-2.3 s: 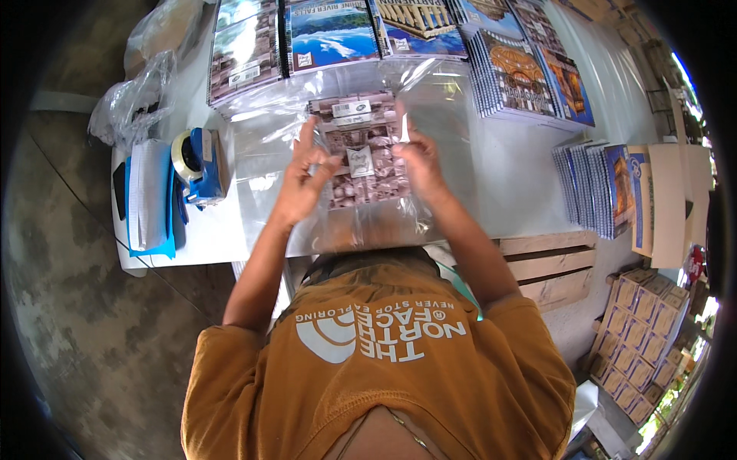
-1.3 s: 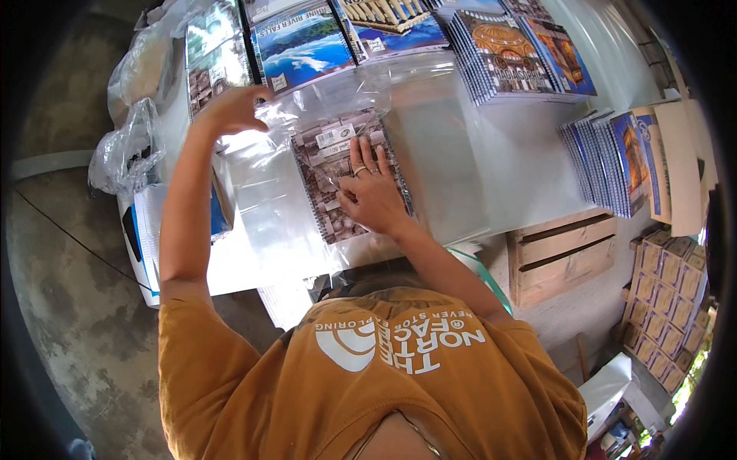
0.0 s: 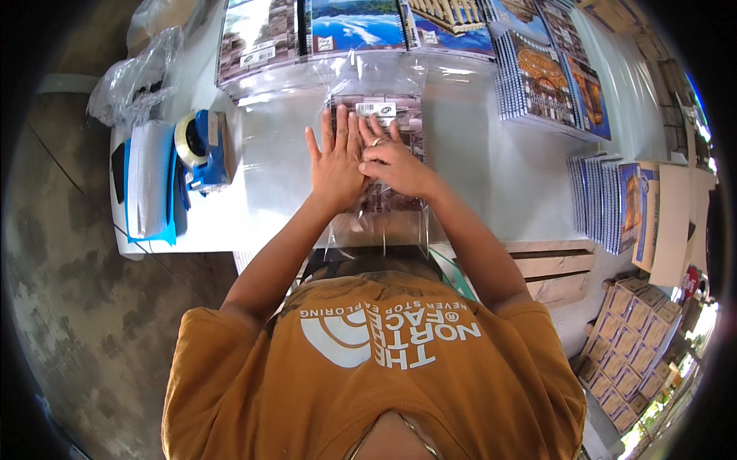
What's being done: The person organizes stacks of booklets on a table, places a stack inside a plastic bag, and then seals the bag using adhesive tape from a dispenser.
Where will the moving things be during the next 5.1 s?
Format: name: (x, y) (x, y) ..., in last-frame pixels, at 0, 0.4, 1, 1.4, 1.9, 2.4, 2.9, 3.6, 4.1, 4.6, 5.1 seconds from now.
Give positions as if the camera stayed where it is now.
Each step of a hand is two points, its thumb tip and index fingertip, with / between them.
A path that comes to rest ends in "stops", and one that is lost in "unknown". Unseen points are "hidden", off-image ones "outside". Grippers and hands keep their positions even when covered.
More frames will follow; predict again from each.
stack of spiral notebooks: (377, 155) (377, 155) (377, 155) (377, 155) (373, 158) (366, 137) (365, 138) (360, 136) (366, 129) stops
clear plastic wrap: (377, 155) (377, 157) (373, 157) (374, 157) (373, 155) (366, 150) (372, 141) (360, 132) (366, 125) (365, 132) (360, 140)
left hand: (371, 163)/(353, 121) (328, 214)/(331, 204) (201, 209)/(210, 207) (340, 134)/(337, 136) (325, 126)/(314, 129) (312, 156)/(292, 110) (264, 188)/(229, 109) (401, 189)/(353, 121) (360, 85)/(359, 70) (357, 138)/(372, 113) (193, 170)/(193, 171)
right hand: (360, 170)/(371, 172) (370, 180)/(370, 184) (372, 174)/(363, 119) (372, 175)/(364, 96) (370, 229)/(387, 174) (386, 170)/(442, 102) (495, 119)/(520, 65) (372, 158)/(390, 112) (374, 159)/(356, 137) (382, 153)/(374, 138) (381, 157)/(380, 161)

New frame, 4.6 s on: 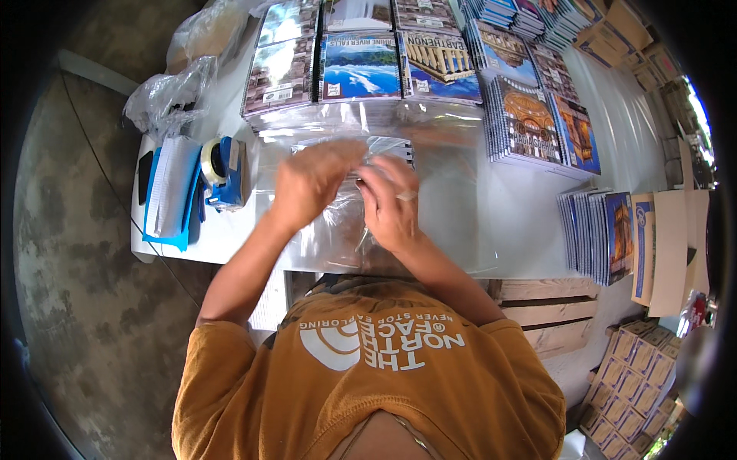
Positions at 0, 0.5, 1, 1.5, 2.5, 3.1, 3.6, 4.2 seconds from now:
stack of spiral notebooks: (354, 164) (353, 164) (356, 165) (355, 169) (352, 169) (354, 145) (351, 151) (347, 154)
clear plastic wrap: (354, 164) (352, 172) (356, 171) (355, 173) (352, 160) (354, 136) (353, 141) (347, 156)
left hand: (348, 170)/(360, 149) (213, 186)/(212, 187) (196, 210)/(203, 212) (350, 199)/(353, 217) (176, 96)/(195, 80) (351, 173)/(345, 145) (324, 83)/(336, 68) (338, 202)/(354, 203)
right hand: (369, 184)/(359, 169) (369, 189)/(366, 191) (370, 186)/(369, 193) (364, 203)/(348, 170) (442, 127)/(431, 120) (384, 160)/(409, 130) (351, 181)/(343, 152) (367, 167)/(360, 164)

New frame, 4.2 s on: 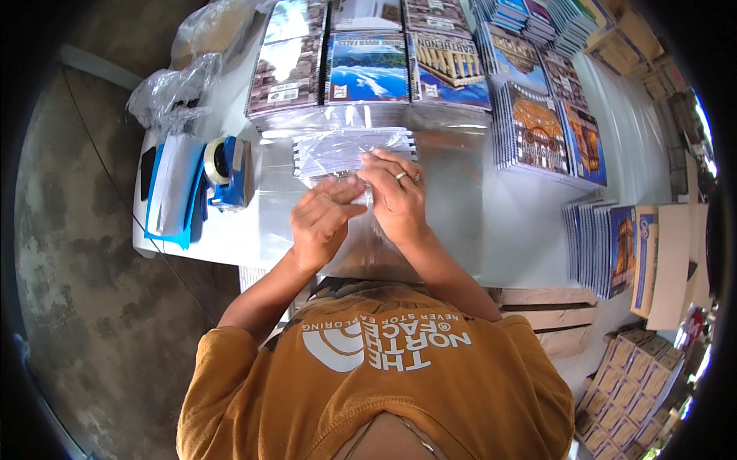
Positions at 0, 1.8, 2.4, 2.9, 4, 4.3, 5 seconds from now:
stack of spiral notebooks: (355, 159) (427, 199) (631, 263) (635, 255) stops
clear plastic wrap: (355, 161) (425, 198) (629, 262) (632, 257) hidden hidden hidden
spiral notebook with orange tower cover: (585, 146) (585, 146) (585, 146) (585, 146) (491, 233) (381, 186) hidden
spiral notebook with orange dome cover: (538, 130) (538, 130) (538, 130) (538, 130) (493, 41) (348, 112) (390, 169)
left hand: (343, 207)/(359, 209) (353, 221)/(369, 184) (608, 230)/(628, 231) (606, 184)/(617, 168) (427, 41)/(428, 42) (340, 214)/(358, 198) (510, 84)/(509, 62)
right hand: (374, 174)/(367, 171) (453, 246)/(482, 180) (607, 309)/(628, 299) (617, 318)/(633, 311) (553, 245)/(552, 227) (405, 166)/(405, 160) (562, 76)/(572, 77)

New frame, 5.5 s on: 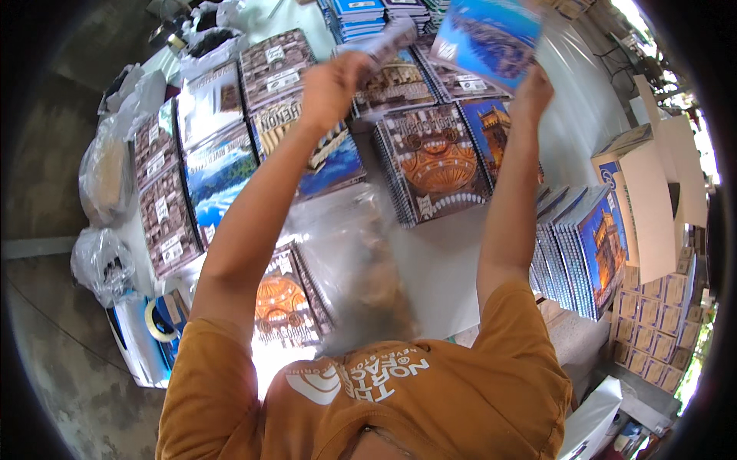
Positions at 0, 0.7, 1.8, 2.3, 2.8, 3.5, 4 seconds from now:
Bode Museum spiral notebook: (378, 48) (281, 299) hidden hidden hidden hidden hidden
Ibiza seascape spiral notebook: (489, 37) (407, 179) (279, 294) (279, 294) (279, 294) hidden hidden
Svartifoss waterfall spiral notebook: (211, 101) (211, 101) (206, 99) (149, 138) (183, 335) (270, 302) (270, 302)
spiral notebook with sepia collage back: (278, 68) (278, 68) (300, 58) (325, 23) (245, 294) (247, 251) (247, 251)
spiral notebook with cathedral cover: (155, 140) (155, 140) (155, 140) (155, 140) (155, 140) (155, 140) (133, 126)
left hand: (361, 60)/(363, 61) (293, 349)/(291, 335) (246, 86)/(223, 86) (128, 137)/(130, 128) (179, 323)/(176, 317) (165, 190)/(158, 161) (113, 133)/(112, 125)
right hand: (528, 63)/(520, 64) (446, 282)/(456, 241) (313, 53)/(334, 39) outside (295, 289)/(271, 271) (320, 268)/(309, 276) (356, 141)/(356, 118)

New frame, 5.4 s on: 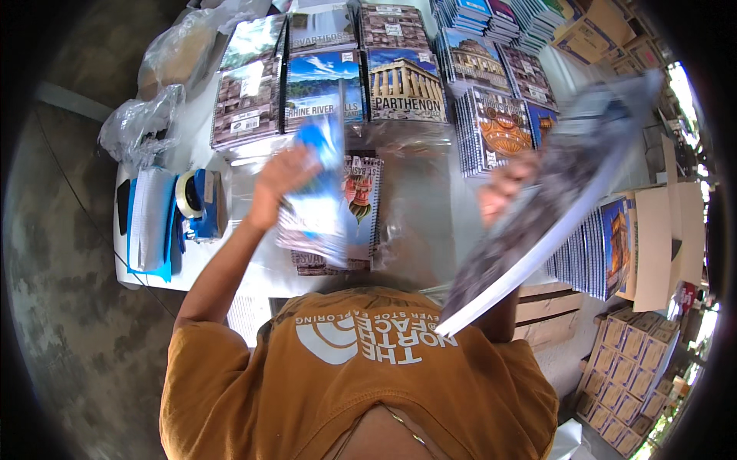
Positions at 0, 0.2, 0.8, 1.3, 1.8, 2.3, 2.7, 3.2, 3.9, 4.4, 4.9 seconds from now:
Rhine River Falls spiral notebook: (316, 190) (320, 223) (320, 223) hidden hidden hidden hidden hidden hidden hidden hidden
Parthenon spiral notebook: (553, 201) (358, 207) (349, 204) hidden hidden hidden hidden hidden hidden hidden hidden
spiral notebook with stone arch cover: (246, 103) (246, 103) (257, 38) (338, 217) hidden hidden hidden hidden hidden hidden hidden
stack of assorted spiral notebooks: hidden hidden hidden (338, 218) (331, 246) (339, 238) (329, 213) (332, 223) stops
left hand: (300, 179)/(316, 164) (272, 183)/(292, 162) (229, 76)/(237, 67) (321, 218)/(285, 198) (315, 285)/(284, 206) (314, 270)/(303, 223) (322, 254)/(316, 238) (266, 208)/(257, 208) (259, 211)/(260, 217) (269, 226)/(265, 240) (347, 248)/(348, 223)
right hand: (537, 190)/(525, 156) (382, 210)/(387, 199) (377, 197)/(375, 190) (355, 192)/(363, 189) (351, 267)/(381, 196) (366, 267)/(386, 206) (349, 238)/(369, 213) (409, 208)/(421, 213) (424, 192)/(421, 190) (418, 218)/(424, 227) (334, 235)/(341, 232)

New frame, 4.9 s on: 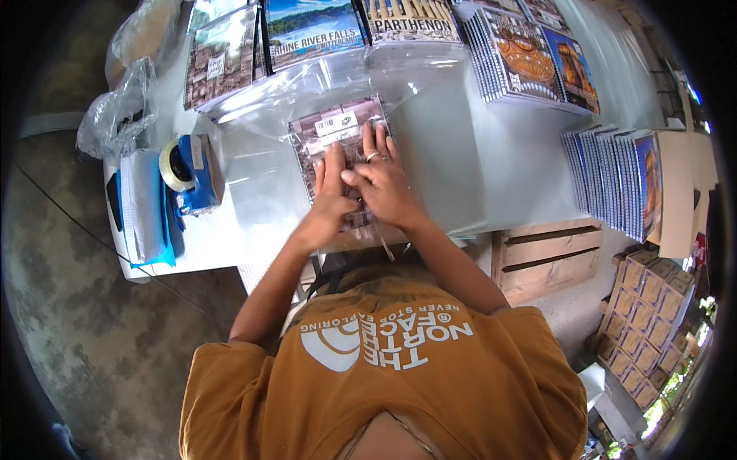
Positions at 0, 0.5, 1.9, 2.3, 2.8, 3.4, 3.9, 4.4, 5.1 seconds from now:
stack of assorted spiral notebooks: (346, 167) (346, 167) (346, 167) (346, 167) (346, 167) (352, 168) (360, 166) (333, 121) (316, 111)
clear plastic wrap: (343, 163) (339, 150) (339, 164) (331, 168) (332, 172) (359, 174) (382, 182) (335, 124) (298, 121)
left hand: (364, 190)/(361, 162) (333, 19)/(303, 13) (305, 221)/(310, 215) (186, 191)/(198, 194) (260, 143)/(273, 147) (312, 170)/(299, 149) (261, 218)/(273, 120) (235, 105)/(272, 104) (276, 130)/(262, 105)
right hand: (347, 178)/(354, 173) (343, 180)/(353, 174) (358, 194)/(366, 191) (372, 185)/(352, 181) (359, 187)/(336, 107) (371, 175)/(407, 119) (346, 232)/(341, 172) (379, 87)/(363, 81) (363, 78)/(379, 55)

